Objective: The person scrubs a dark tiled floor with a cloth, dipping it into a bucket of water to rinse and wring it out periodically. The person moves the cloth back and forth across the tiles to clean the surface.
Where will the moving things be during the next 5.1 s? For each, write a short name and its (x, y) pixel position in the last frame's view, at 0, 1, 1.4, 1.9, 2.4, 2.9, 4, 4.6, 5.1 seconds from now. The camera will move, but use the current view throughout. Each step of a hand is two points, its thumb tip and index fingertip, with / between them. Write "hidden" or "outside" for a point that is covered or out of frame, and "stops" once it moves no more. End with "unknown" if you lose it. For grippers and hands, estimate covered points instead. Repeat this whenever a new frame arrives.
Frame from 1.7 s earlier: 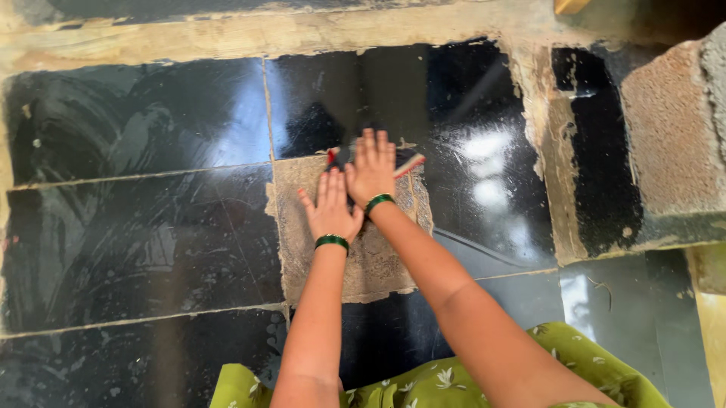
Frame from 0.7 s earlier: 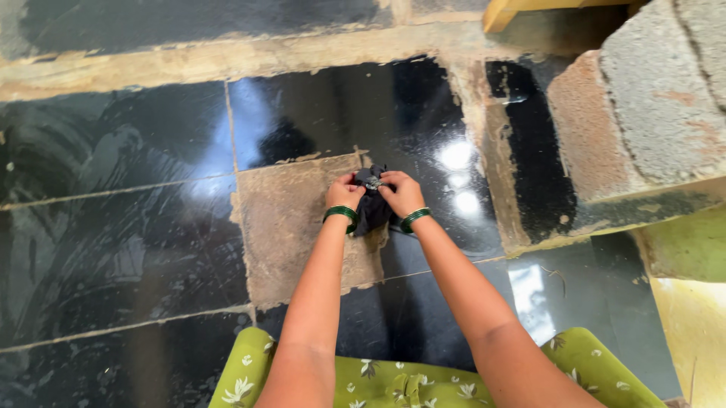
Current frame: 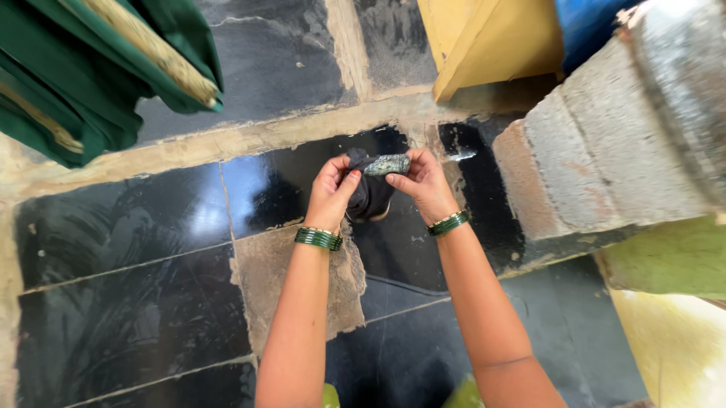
dark cloth with red trim: (370, 181) (671, 308) outside outside outside outside outside outside outside
left hand: (357, 172)/(356, 160) outside outside unknown
right hand: (389, 178)/(403, 159) (657, 257)/(646, 260) outside outside outside outside unknown

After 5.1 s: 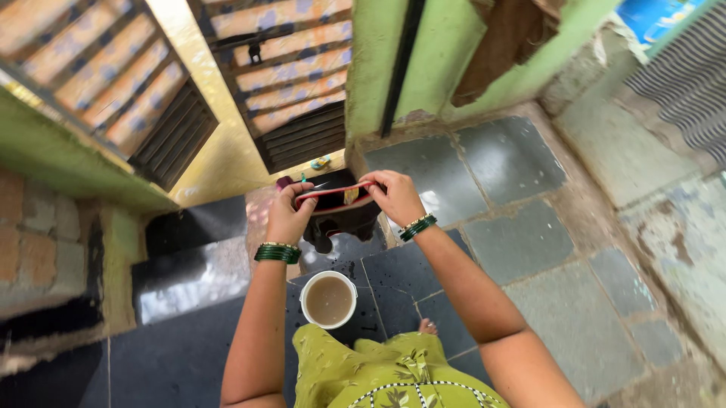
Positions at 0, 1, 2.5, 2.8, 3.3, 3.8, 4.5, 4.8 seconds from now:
dark cloth with red trim: (339, 215) (321, 244) outside outside outside outside outside outside
left hand: (313, 197)/(310, 187) (271, 260)/(242, 256) outside outside outside outside outside outside
right hand: (368, 185)/(363, 179) (311, 187)/(312, 175) outside outside outside outside outside outside

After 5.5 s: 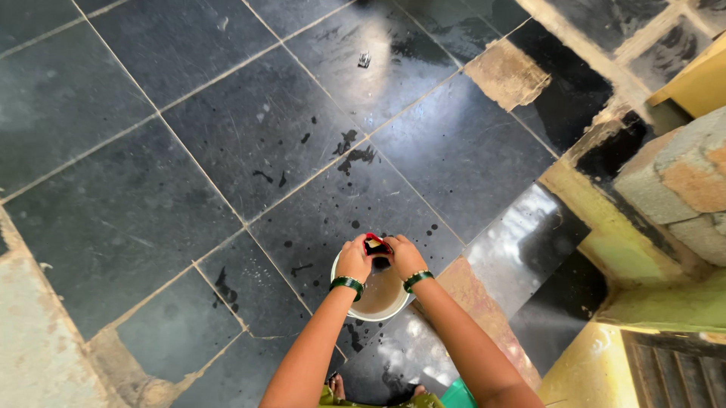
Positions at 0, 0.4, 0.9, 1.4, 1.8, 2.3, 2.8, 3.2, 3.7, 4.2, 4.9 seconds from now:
dark cloth with red trim: (378, 250) (375, 250) (380, 256) (385, 262) (389, 262) (384, 262) (381, 258) (373, 271) (373, 264) (378, 267) (381, 264)
left hand: (369, 258)/(364, 236) (370, 250)/(369, 245) (372, 258)/(369, 246) (365, 245)/(372, 240) (376, 256)/(377, 253) (374, 248)/(379, 238) (373, 245)/(375, 238) (369, 255)/(369, 254) (367, 258)/(368, 254) (374, 253)/(374, 240) (374, 251)/(367, 229)
right hand: (392, 256)/(383, 239) (382, 250)/(380, 248) (374, 270)/(369, 259) (398, 253)/(396, 242) (391, 263)/(384, 253) (388, 237)/(389, 234) (382, 241)/(384, 241) (378, 259)/(376, 256) (382, 249)/(377, 243) (383, 244)/(380, 239) (383, 238)/(384, 234)

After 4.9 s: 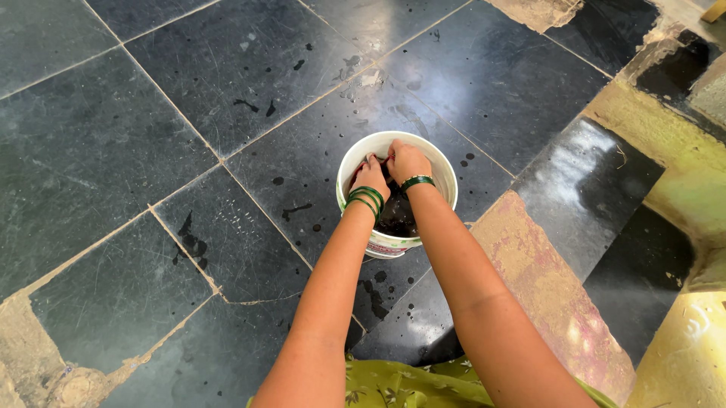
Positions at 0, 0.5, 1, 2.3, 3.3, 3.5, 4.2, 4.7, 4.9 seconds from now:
dark cloth with red trim: (392, 202) (394, 212) (390, 205) (398, 172) (389, 173) (387, 173) (388, 168) (389, 164) (383, 175)
left hand: (382, 185)/(370, 156) (379, 201)/(376, 195) (391, 175)/(384, 167) (385, 195)/(379, 188) (386, 203)/(378, 200) (393, 178)/(385, 174) (387, 200)/(378, 197) (387, 188)/(379, 189) (388, 198)/(381, 195)
right hand: (392, 159)/(394, 156) (388, 184)/(388, 184) (399, 162)/(394, 159) (398, 165)/(385, 142) (386, 190)/(383, 183) (385, 166)/(380, 147) (398, 201)/(387, 186) (398, 151)/(390, 134) (388, 168)/(381, 162)

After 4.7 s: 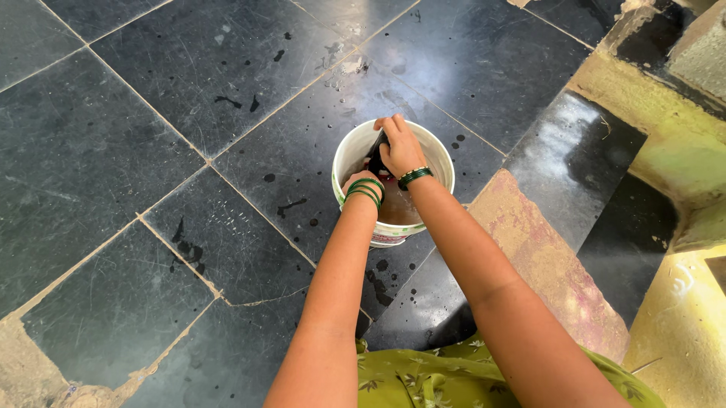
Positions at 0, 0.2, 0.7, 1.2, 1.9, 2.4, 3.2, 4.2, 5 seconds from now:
dark cloth with red trim: (380, 159) (374, 170) (378, 175) (384, 164) (395, 145) (398, 130) (401, 165) (422, 170) hidden
left hand: (380, 183)/(371, 185) (382, 193)/(374, 190) (381, 194)/(376, 191) (378, 195)/(376, 191) (357, 130)/(383, 155) (363, 133)/(380, 133) (415, 185)/(407, 184) (422, 157)/(442, 164) (405, 144)/(382, 136)
right hand: (388, 146)/(378, 129) (379, 163)/(371, 157) (381, 166)/(375, 157) (375, 183)/(376, 184) (408, 136)/(392, 117) (437, 112)/(430, 88) (378, 124)/(370, 110) (441, 121)/(430, 77) (370, 99)/(357, 96)

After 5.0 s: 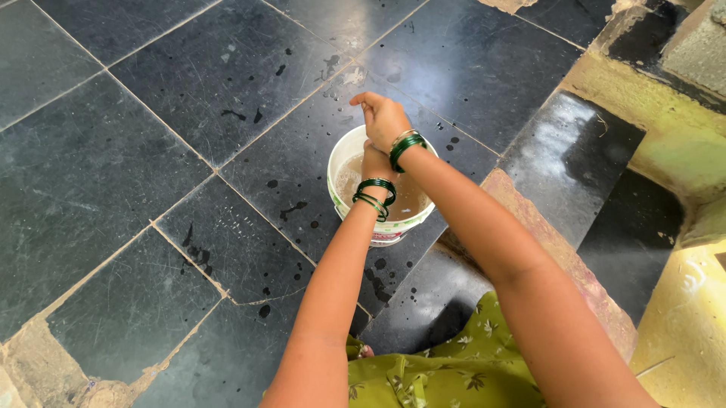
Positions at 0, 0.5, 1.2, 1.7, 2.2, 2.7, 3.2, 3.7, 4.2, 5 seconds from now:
dark cloth with red trim: hidden hidden hidden hidden (376, 154) (360, 164) (279, 180) (170, 224) (114, 254) (355, 138)
white plastic bucket: (382, 184) (382, 184) (382, 184) (382, 184) (382, 184) (380, 172) (295, 193) (185, 230) (133, 244) (118, 260)
left hand: (402, 147)/(380, 140) (397, 141)/(374, 141) (397, 141)/(377, 143) (396, 145)/(377, 145) (369, 164)/(361, 152) (351, 173)/(341, 162) (275, 197)/(253, 169) (171, 238)/(134, 222) (129, 266)/(83, 267) (351, 140)/(354, 140)
right hand: (366, 104)/(354, 101) (371, 109)/(364, 103) (367, 125)/(366, 107) (361, 124)/(360, 113) (401, 153)/(410, 126) (426, 136)/(425, 122) (333, 157)/(330, 139) (205, 187)/(202, 161) (186, 212)/(178, 186) (378, 128)/(374, 128)

